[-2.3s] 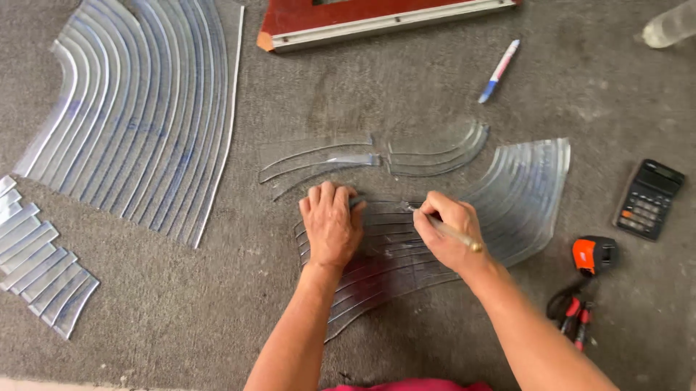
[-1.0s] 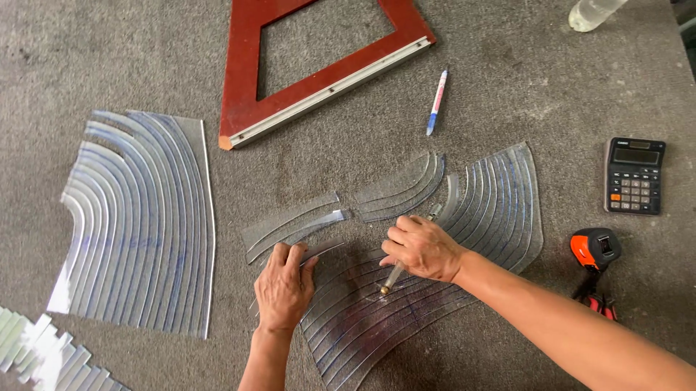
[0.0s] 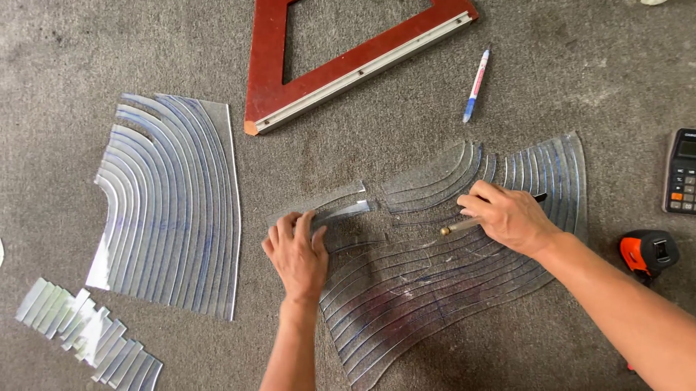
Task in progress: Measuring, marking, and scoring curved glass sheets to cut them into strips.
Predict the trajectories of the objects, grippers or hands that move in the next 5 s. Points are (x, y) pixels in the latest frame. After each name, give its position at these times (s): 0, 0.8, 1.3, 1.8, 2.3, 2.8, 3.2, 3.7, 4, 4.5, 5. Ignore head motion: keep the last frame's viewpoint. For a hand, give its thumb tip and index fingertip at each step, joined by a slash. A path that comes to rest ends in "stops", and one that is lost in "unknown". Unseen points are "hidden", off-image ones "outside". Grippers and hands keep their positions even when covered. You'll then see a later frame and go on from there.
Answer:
brass-capped glass cutter: (478, 220) (392, 247) (369, 213) (373, 195) (507, 225) (447, 280) (445, 280) (440, 275) (442, 275) (446, 272) (435, 273)
gently arched glass strip: (329, 215) (314, 215) (320, 217) (314, 218) stops
gently arched glass strip: (332, 248) (326, 237) (322, 228) (318, 229) stops
left hand: (324, 225)/(312, 214) (325, 261)/(263, 224) (314, 242)/(252, 224) (302, 246)/(230, 239) (367, 281)/(334, 251) (391, 284)/(370, 252) (391, 283)/(370, 251) stops
right hand: (469, 208)/(471, 212) (391, 244)/(381, 232) (373, 224)/(376, 193) (372, 211)/(373, 193) (483, 214)/(463, 225) (415, 261)/(422, 266) (412, 258)/(423, 268) (412, 253)/(421, 264) (414, 253)/(419, 262) (415, 252)/(422, 259) (409, 254)/(417, 262)

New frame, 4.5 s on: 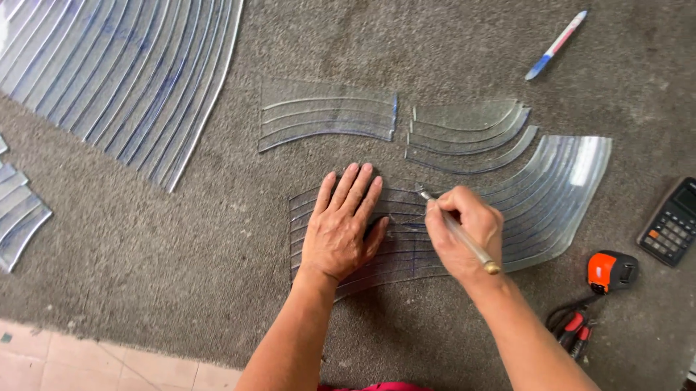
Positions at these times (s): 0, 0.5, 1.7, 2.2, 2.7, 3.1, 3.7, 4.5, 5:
brass-capped glass cutter: (459, 232) (451, 230) (454, 239) (456, 239) (453, 244) (461, 253) (455, 252) (462, 256) (453, 255)
right hand: (432, 202)/(438, 211) (428, 201)/(436, 213) (429, 208)/(435, 222) (430, 209)/(435, 222) (430, 213)/(435, 228) (432, 220)/(441, 232) (429, 220)/(437, 233) (435, 228)/(443, 241) (430, 224)/(436, 241)

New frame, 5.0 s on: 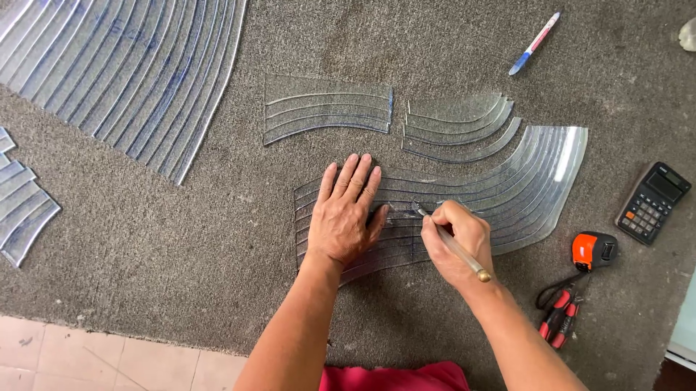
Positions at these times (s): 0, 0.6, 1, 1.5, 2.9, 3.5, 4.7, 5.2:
brass-capped glass cutter: (452, 244) (465, 261) (453, 257) (448, 261) (444, 270) (451, 273) (447, 285) (442, 289)
right hand: (429, 217)/(436, 232) (437, 232)/(442, 245) (428, 229)/(435, 240) (428, 233)/(435, 247) (424, 243)/(431, 254) (428, 246)/(434, 259) (427, 256)/(434, 271) (424, 259)/(429, 275)

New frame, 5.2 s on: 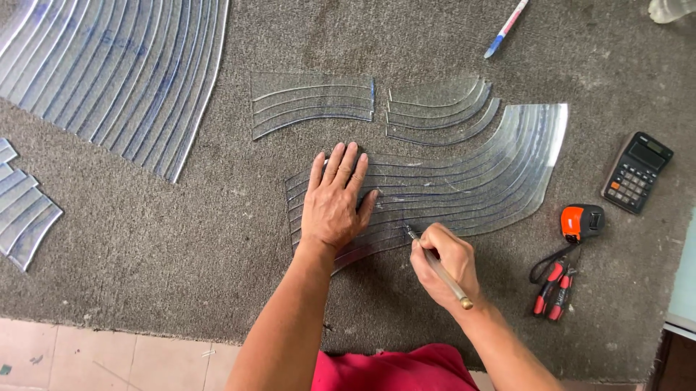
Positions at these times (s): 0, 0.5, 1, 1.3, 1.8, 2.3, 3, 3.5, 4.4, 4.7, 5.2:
brass-capped glass cutter: (438, 268) (447, 271) (445, 269) (444, 270) (440, 275) (446, 285) (440, 284) (494, 275) (541, 229) stops
gently arched glass strip: hidden hidden hidden hidden hidden hidden hidden hidden (449, 126) (453, 123) (367, 117)
J-curved glass strip: hidden hidden hidden hidden hidden hidden hidden hidden (475, 152) (487, 166) (465, 160)
left hand: (375, 193)/(365, 155) (378, 192)/(367, 153) (376, 191)/(365, 153) (375, 191)/(364, 153) (376, 190)/(365, 152) (375, 190)/(366, 151) (376, 187)/(367, 150) (369, 166)/(368, 137) (376, 149)/(367, 153) (379, 154)/(356, 160) (323, 131)/(304, 133)
right hand: (419, 241)/(426, 256) (426, 245)/(434, 260) (424, 243)/(430, 256) (423, 245)/(429, 257) (421, 246)/(425, 261) (421, 256)/(428, 267) (419, 255)/(422, 266) (480, 263)/(485, 262) (426, 143)/(426, 152) (423, 159)/(433, 174) (402, 153)/(414, 164)

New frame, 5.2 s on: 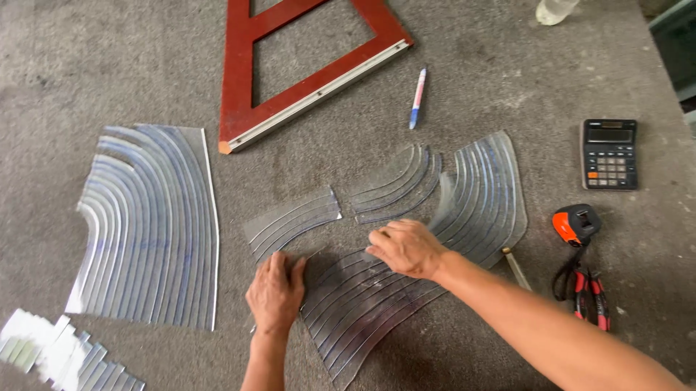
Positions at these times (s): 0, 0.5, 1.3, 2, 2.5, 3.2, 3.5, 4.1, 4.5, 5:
J-curved glass strip: (431, 223) (419, 219) (411, 204) stops
gently arched glass strip: hidden hidden hidden hidden hidden hidden (333, 273) (323, 276) (294, 298) (290, 306)
J-curved glass strip: hidden hidden hidden hidden hidden hidden (438, 219) (435, 220) (433, 220) (423, 225)
left hand: (301, 259)/(289, 267) (372, 243)/(355, 228) (375, 227)/(345, 209) (385, 234)/(335, 215) (376, 230)/(325, 209) (336, 229)/(319, 210) (360, 280)/(340, 266) (357, 261)/(344, 273) (326, 276)/(318, 281) (382, 254)/(359, 246)
right hand: (369, 246)/(386, 249) (439, 196)/(450, 196) (435, 181)/(443, 173) (437, 179)/(445, 171) (438, 180)/(447, 171) (430, 188)/(438, 177) (400, 254)/(399, 243) (383, 246)/(400, 250) (377, 250)/(386, 247) (443, 205)/(449, 208)

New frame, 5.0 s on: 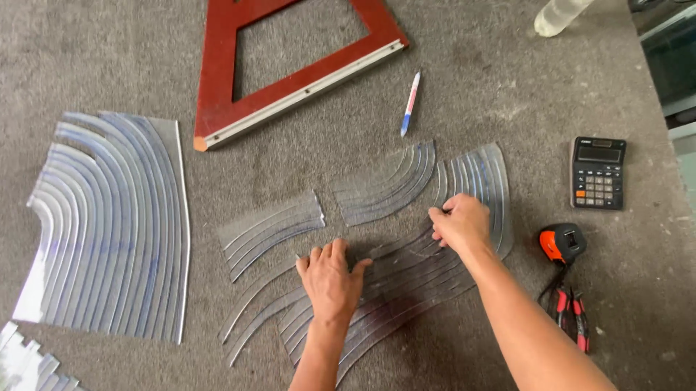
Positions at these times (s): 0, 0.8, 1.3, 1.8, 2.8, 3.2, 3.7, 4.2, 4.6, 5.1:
gently arched glass strip: (256, 290) (256, 290) (261, 293) (276, 252) (277, 247) (270, 251) (276, 251) stops
gently arched glass strip: (270, 311) (270, 311) (270, 311) (270, 311) (270, 311) (270, 311) (272, 309) (296, 265) (290, 261) (286, 255)
J-curved glass strip: (413, 235) (406, 217) stops
left hand: (369, 261)/(345, 252) (353, 242)/(324, 229) (257, 305)/(246, 299) (270, 265)/(249, 260) (261, 277)/(213, 276) (253, 298)/(194, 292) (241, 352)/(236, 341) (264, 302)/(241, 312) (257, 294)/(234, 299) (286, 299)/(270, 297)
right hand: (434, 214)/(440, 217) (430, 196)/(443, 189) (366, 290)/(361, 284) (340, 257)/(341, 248) (332, 244)/(337, 241) (330, 246)/(334, 242) (318, 289)/(315, 282) (345, 255)/(351, 246) (340, 256)/(343, 249) (387, 244)/(388, 241)

